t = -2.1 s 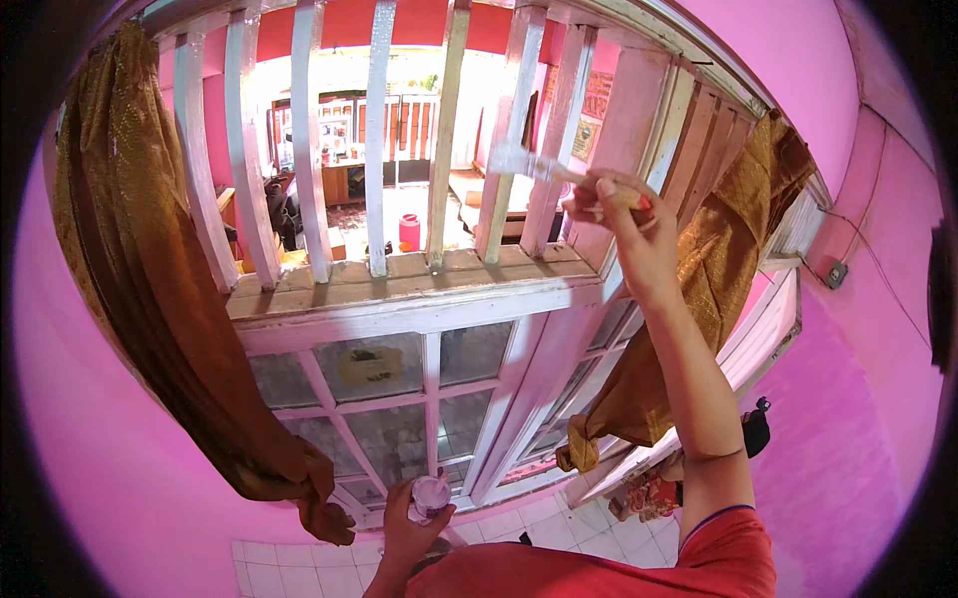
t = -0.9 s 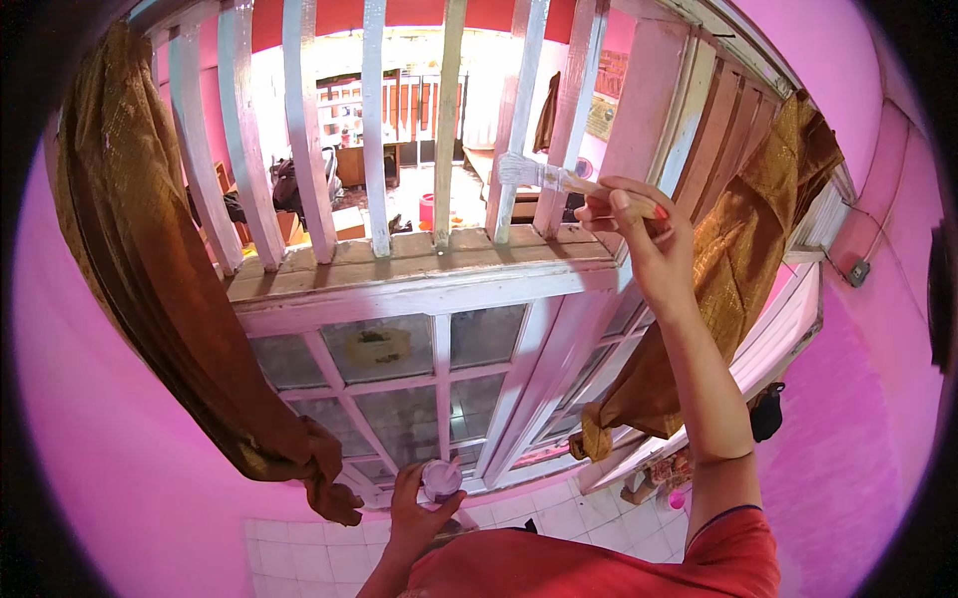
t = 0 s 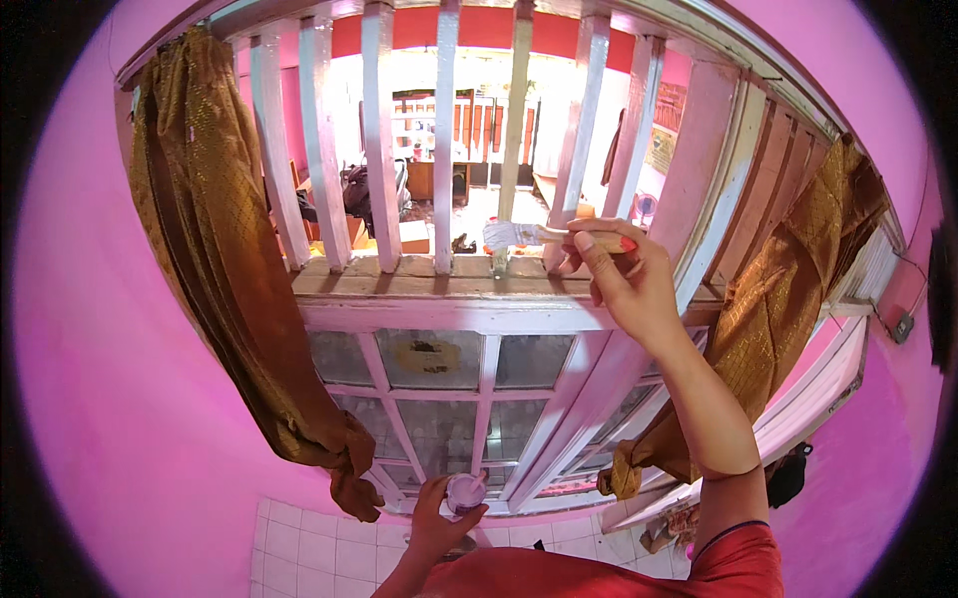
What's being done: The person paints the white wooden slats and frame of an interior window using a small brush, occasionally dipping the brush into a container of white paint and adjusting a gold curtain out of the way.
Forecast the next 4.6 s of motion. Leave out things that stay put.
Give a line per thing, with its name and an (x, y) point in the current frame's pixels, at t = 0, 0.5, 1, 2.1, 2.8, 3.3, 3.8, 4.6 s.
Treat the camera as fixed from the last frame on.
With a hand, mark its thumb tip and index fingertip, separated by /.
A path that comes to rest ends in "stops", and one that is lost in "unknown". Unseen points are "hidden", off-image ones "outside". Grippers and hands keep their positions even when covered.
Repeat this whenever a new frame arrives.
small paintbrush: (555, 236) (588, 90) (592, 41) (555, 266) (667, 38) (736, 103) (689, 84) (747, 101)
small clear paint cup: (464, 493) (455, 489) (448, 488) (446, 488) stops
left hand: (485, 510)/(457, 481) (476, 507)/(448, 475) (470, 506)/(444, 473) (466, 507)/(443, 476) (468, 510)/(445, 477) stops
right hand: (583, 235)/(572, 227) (627, 101)/(615, 100) (631, 52)/(619, 48) (583, 266)/(576, 254) (707, 58)/(683, 45) (717, 124)/(741, 85) (675, 113)/(666, 64) (735, 125)/(737, 80)

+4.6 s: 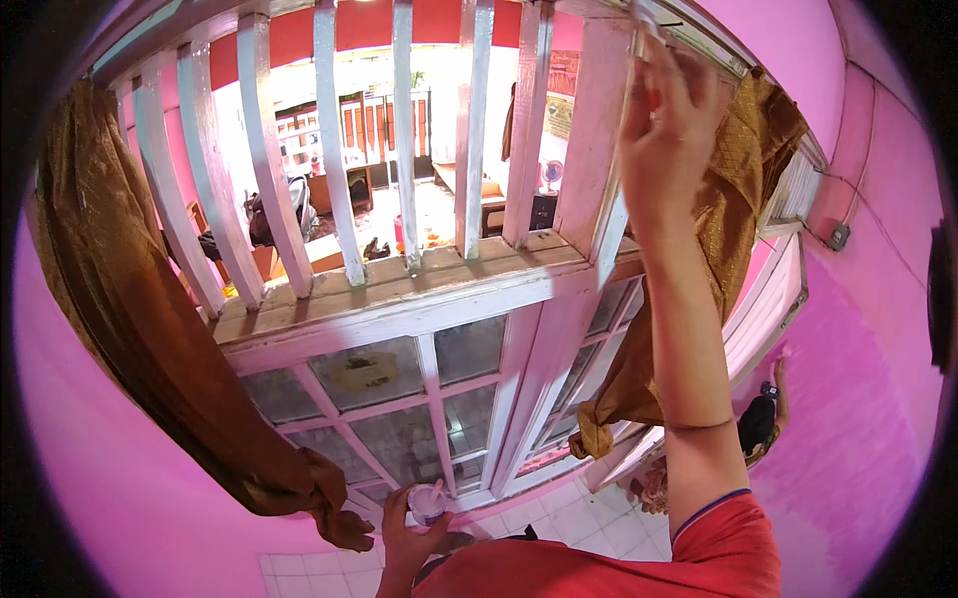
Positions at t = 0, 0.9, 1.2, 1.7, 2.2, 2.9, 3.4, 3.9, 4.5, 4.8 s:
small paintbrush: (650, 48) (602, 41) (439, 4) (412, 51) (317, 17) (493, 33) (509, 21) (544, 49) (650, 54) (527, 32)
small clear paint cup: (425, 504) (424, 504) (418, 508) (412, 515) (410, 520) (416, 513) (417, 511) (423, 505) stops
left hand: (450, 518)/(419, 490) (449, 517)/(414, 491) (444, 522)/(409, 497) (437, 527)/(401, 505) (436, 531)/(401, 511) (441, 528)/(405, 504) (443, 524)/(408, 499) (445, 518)/(413, 492) stops
right hand: (638, 73)/(638, 28) (575, 93)/(586, 32) (442, 61)/(422, 7) (419, 122)/(385, 71) (299, 47)/outside (499, 91)/(471, 46) (518, 86)/(490, 30) (566, 114)/(552, 65) (648, 99)/(642, 56) (550, 101)/(533, 48)

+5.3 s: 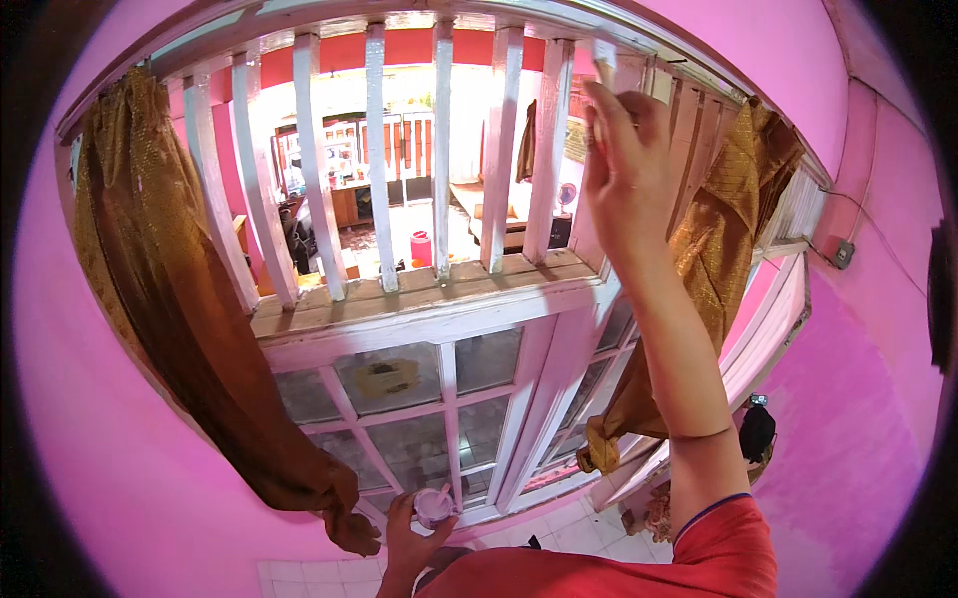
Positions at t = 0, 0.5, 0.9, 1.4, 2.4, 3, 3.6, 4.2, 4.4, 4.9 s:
small paintbrush: (605, 82) (391, 69) (240, 110) (585, 71) (593, 81) (230, 95) (314, 66) (336, 50) (496, 48) (681, 98)
small clear paint cup: (434, 508) (408, 524) (405, 527) (431, 509) (434, 499) (406, 520) (417, 516) (412, 516) (428, 508) (452, 501)
left hand: (455, 523)/(426, 496) (433, 532)/(397, 512) (430, 534)/(392, 518) (453, 520)/(420, 498) (456, 513)/(424, 487) (431, 527)/(394, 509) (440, 523)/(405, 505) (438, 525)/(403, 505) (451, 519)/(417, 496) (473, 515)/(446, 488)
right hand: (594, 125)/(588, 84) (385, 118)/(357, 73) (281, 161)/(248, 121) (583, 109)/(581, 68) (591, 107)/(588, 65) (261, 134)/(226, 101) (339, 119)/(304, 76) (353, 106)/(338, 55) (508, 91)/(498, 45) (689, 113)/(690, 88)

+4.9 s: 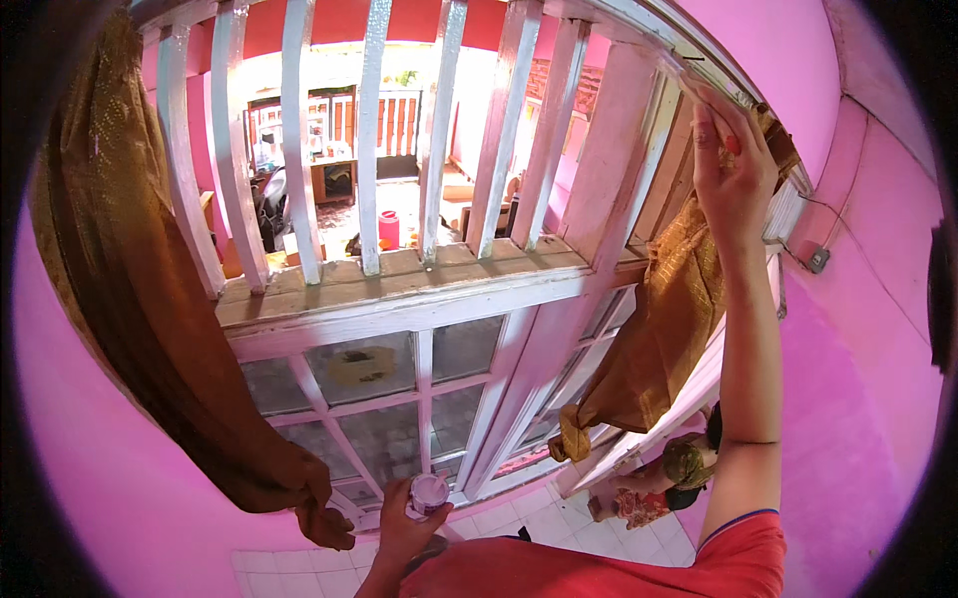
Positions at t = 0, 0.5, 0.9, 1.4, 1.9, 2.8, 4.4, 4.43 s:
small paintbrush: (695, 93) (685, 72) (663, 131) (637, 168) (663, 147) (679, 75) (703, 114) (705, 115)
small clear paint cup: (428, 495) (440, 493) (435, 495) (439, 494) (448, 491) (454, 496) stops
left hand: (450, 509)/(422, 482) (458, 509)/(434, 480) (457, 511)/(430, 481) (460, 510)/(435, 480) (467, 509)/(444, 477) (472, 512)/(449, 481) stops
right hand: (701, 108)/(705, 85) (691, 89)/(692, 73) (670, 130)/(675, 121) (651, 191)/(642, 169) (682, 163)/(681, 147) (683, 95)/(696, 95) (714, 141)/(714, 126) (714, 144)/(714, 129)

